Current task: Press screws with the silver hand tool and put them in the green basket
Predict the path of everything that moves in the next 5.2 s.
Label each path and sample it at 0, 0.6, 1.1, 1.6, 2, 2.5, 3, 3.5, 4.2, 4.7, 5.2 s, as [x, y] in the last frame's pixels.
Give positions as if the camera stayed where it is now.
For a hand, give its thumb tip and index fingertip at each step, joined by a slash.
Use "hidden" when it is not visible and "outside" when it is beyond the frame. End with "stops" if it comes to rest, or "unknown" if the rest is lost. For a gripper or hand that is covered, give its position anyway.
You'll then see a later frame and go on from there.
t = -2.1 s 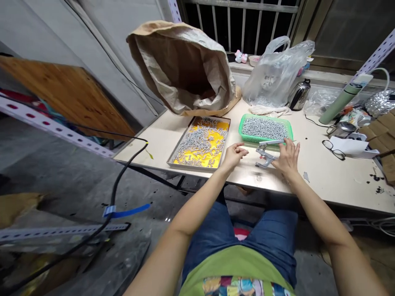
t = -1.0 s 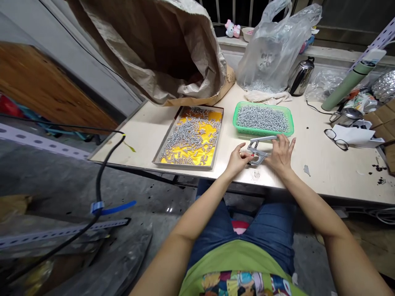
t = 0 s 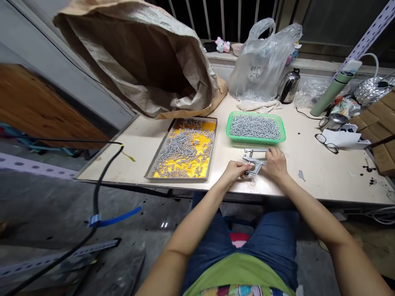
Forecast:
small silver screw: [250, 166] [253, 125] hidden hidden hidden hidden hidden hidden hidden hidden hidden
small silver screw: hidden hidden hidden hidden [245, 163] [246, 166] [246, 167] [248, 169] [235, 123] hidden hidden
left hand: [254, 166]/[249, 170] [260, 127]/[259, 127] [192, 136]/[195, 136] [206, 137]/[208, 134] [248, 165]/[244, 159] [247, 169]/[242, 152] [249, 169]/[241, 154] [254, 170]/[247, 174] [236, 123]/[234, 120] [198, 136]/[198, 132] [197, 140]/[199, 138]
right hand: [257, 159]/[263, 156] [263, 157]/[269, 151] [258, 158]/[267, 153] [258, 158]/[267, 150] [256, 160]/[265, 145] [255, 161]/[263, 145] [254, 161]/[261, 153] stops

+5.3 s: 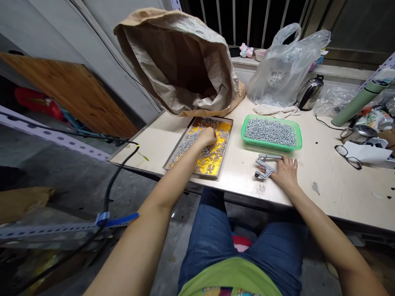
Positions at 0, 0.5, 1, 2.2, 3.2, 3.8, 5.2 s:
silver hand press tool: [266, 166] [264, 166] [263, 167] [262, 170] [279, 169] [278, 169] [272, 167]
small silver screw: hidden [232, 145] [255, 168] [254, 170] [268, 132] hidden hidden
left hand: [213, 141]/[216, 140] [235, 147]/[235, 145] [257, 171]/[252, 160] [256, 165]/[250, 160] [273, 133]/[271, 132] [218, 144]/[218, 143] [267, 172]/[259, 155]
right hand: [264, 166]/[275, 161] [264, 166]/[277, 153] [265, 165]/[277, 152] [263, 168]/[272, 167] [279, 168]/[292, 162] [275, 169]/[289, 163] [275, 165]/[287, 153]

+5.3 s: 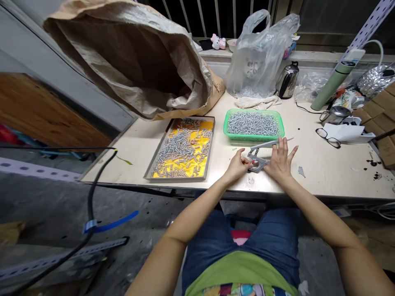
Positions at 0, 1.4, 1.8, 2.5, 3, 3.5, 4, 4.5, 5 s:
small silver screw: [252, 162] [253, 159] [228, 127] hidden hidden hidden hidden hidden hidden
small silver screw: hidden hidden hidden hidden [236, 153] [253, 163] [251, 164] [251, 165] [247, 164]
left hand: [253, 165]/[246, 148] [253, 155]/[253, 159] [231, 127]/[234, 129] [235, 150]/[237, 151] [238, 152]/[237, 152] [254, 165]/[253, 165] [253, 169]/[249, 168] [256, 171]/[250, 169] [252, 152]/[249, 168]
right hand: [261, 157]/[271, 143] [262, 155]/[272, 147] [260, 156]/[273, 149] [260, 157]/[271, 151] [258, 158]/[269, 150] [261, 157]/[270, 147] [262, 157]/[270, 144] [262, 157]/[270, 145] [262, 162]/[266, 163]

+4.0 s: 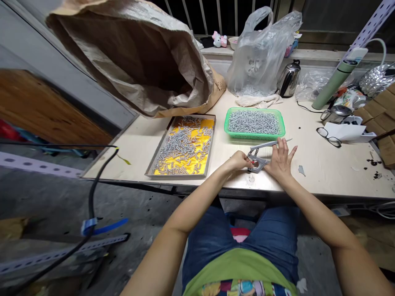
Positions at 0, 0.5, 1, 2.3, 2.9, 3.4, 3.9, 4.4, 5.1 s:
left hand: [253, 167]/[250, 166] [256, 169]/[250, 168] [253, 150]/[250, 166] [196, 125]/[197, 124] [201, 124]/[201, 124] [193, 127]/[194, 124] [198, 129]/[199, 126] [188, 126]/[190, 122] [235, 149]/[235, 147]
right hand: [262, 156]/[270, 143] [263, 156]/[270, 144] [262, 161]/[266, 161] [259, 157]/[270, 151] [258, 157]/[270, 151] [258, 157]/[269, 152] [258, 158]/[269, 152] [257, 158]/[268, 152] [257, 158]/[269, 147]

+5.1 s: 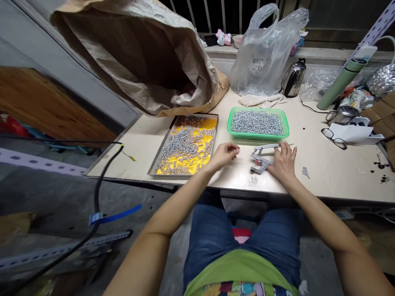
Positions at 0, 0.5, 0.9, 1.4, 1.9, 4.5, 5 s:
small silver screw: [238, 149] [253, 162] [254, 163] [253, 163] [250, 159] hidden hidden
left hand: [238, 149]/[237, 148] [256, 164]/[250, 147] [256, 166]/[251, 144] [256, 169]/[252, 145] [250, 148]/[245, 147] [200, 126]/[201, 122] [212, 132]/[213, 129]
right hand: [260, 159]/[272, 148] [263, 157]/[273, 143] [262, 158]/[273, 143] [263, 158]/[272, 143] [261, 159]/[271, 157] [264, 158]/[274, 152] [264, 158]/[274, 152]

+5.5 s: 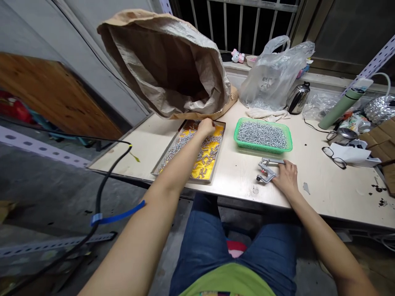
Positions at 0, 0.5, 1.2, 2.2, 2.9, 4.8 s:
silver hand press tool: [268, 170] [267, 171] [268, 169] [267, 169] [266, 162] [263, 168]
small silver screw: hidden hidden [260, 170] [256, 163] [257, 156] hidden
right hand: [266, 170]/[276, 164] [266, 170]/[277, 164] [271, 167]/[283, 157] [272, 170]/[277, 169] [268, 162]/[277, 156] [262, 167]/[271, 162]

